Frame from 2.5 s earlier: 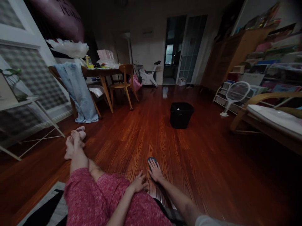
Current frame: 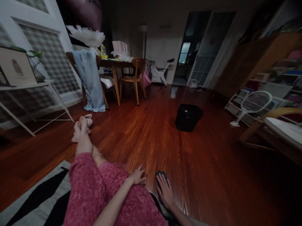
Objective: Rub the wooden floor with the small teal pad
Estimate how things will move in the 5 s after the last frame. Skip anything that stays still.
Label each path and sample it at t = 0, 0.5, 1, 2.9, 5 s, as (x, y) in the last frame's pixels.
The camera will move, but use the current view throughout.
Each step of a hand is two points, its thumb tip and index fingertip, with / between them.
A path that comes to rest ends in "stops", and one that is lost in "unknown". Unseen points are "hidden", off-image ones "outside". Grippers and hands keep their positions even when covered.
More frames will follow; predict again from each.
small teal cleaning pad: (162, 180) (161, 166) (168, 174) (169, 175) (164, 163)
right hand: (158, 186)/(156, 176) (156, 170)/(156, 163) (164, 178)/(163, 169) (164, 179)/(164, 170) (159, 166)/(160, 159)

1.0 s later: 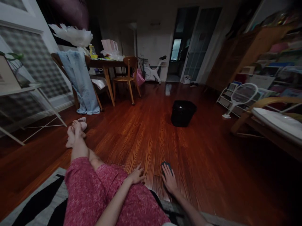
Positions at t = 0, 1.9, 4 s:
small teal cleaning pad: (167, 170) (168, 171) (162, 160)
right hand: (163, 174)/(161, 166) (163, 175)/(162, 167) (157, 163)/(158, 156)

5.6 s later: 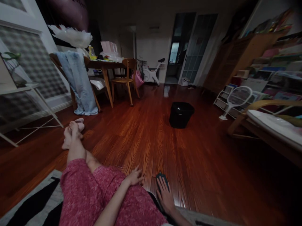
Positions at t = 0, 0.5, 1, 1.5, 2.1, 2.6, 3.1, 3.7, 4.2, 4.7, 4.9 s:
small teal cleaning pad: (162, 183) (157, 163) (161, 181) (156, 163) (161, 179) (156, 160) (157, 174) (157, 171) (157, 171) (149, 165) (138, 163)
left hand: (144, 180)/(142, 170) (143, 180)/(142, 170) (143, 180)/(142, 170) (143, 179)/(142, 170) (144, 180)/(142, 170) (143, 180)/(142, 170) (145, 181)/(144, 170) (157, 184)/(157, 169) (161, 186)/(158, 172) (152, 171)/(151, 163) (146, 169)/(141, 161)
right hand: (157, 190)/(156, 179) (151, 165)/(152, 158) (155, 189)/(154, 178) (151, 167)/(151, 159) (156, 185)/(154, 175) (151, 163)/(151, 156) (176, 173)/(174, 167) (178, 176)/(176, 167) stops

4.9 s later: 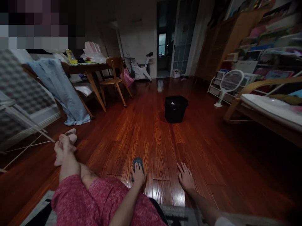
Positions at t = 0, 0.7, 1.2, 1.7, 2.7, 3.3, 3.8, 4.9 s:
small teal cleaning pad: (138, 166) (136, 165) (161, 173) (141, 165) (147, 166) (158, 175) (162, 174) (191, 179)
left hand: (146, 172)/(141, 164) (144, 169)/(140, 162) (164, 186)/(165, 174) (149, 174)/(145, 164) (154, 177)/(150, 166) (146, 178)/(144, 167) (143, 180)/(140, 171) (144, 183)/(142, 174)
right hand: (181, 173)/(177, 163) (180, 173)/(177, 163) (181, 172)/(177, 163) (180, 173)/(177, 163) (180, 173)/(177, 163) (168, 174)/(166, 165) (155, 179)/(153, 169) (187, 179)/(190, 169)

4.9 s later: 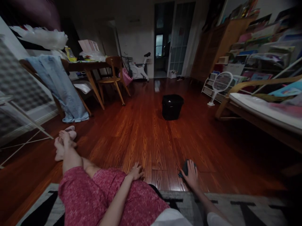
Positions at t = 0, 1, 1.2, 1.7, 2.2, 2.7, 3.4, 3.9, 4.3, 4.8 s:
small teal cleaning pad: (186, 169) (181, 166) (173, 160) (170, 174) (159, 162) (180, 168) (172, 173) (181, 161) (167, 171) (183, 161)
right hand: (182, 169)/(185, 161) (175, 167)/(175, 158) (167, 161)/(170, 154) (168, 179)/(164, 169) (155, 164)/(155, 157) (176, 170)/(175, 161) (171, 180)/(167, 169) (175, 161)/(179, 155) (166, 179)/(162, 169) (178, 161)/(181, 155)

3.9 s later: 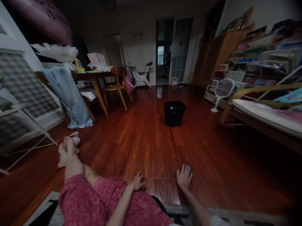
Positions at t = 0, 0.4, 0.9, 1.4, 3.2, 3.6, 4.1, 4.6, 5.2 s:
small teal cleaning pad: (185, 171) (170, 182) (187, 171) (163, 178) (184, 145) (205, 157) (172, 175) (204, 175) (166, 178)
left hand: (146, 184)/(144, 176) (145, 184)/(143, 176) (146, 184)/(144, 177) (147, 186)/(145, 178) (160, 179)/(157, 172) (161, 191)/(159, 164) (163, 184)/(159, 168) (157, 186)/(155, 173) (153, 185)/(151, 171)
right hand: (178, 171)/(183, 164) (169, 191)/(165, 179) (181, 170)/(185, 164) (162, 185)/(158, 174) (181, 146)/(182, 142) (200, 156)/(205, 152) (169, 179)/(168, 167) (197, 175)/(200, 167) (163, 185)/(161, 174)

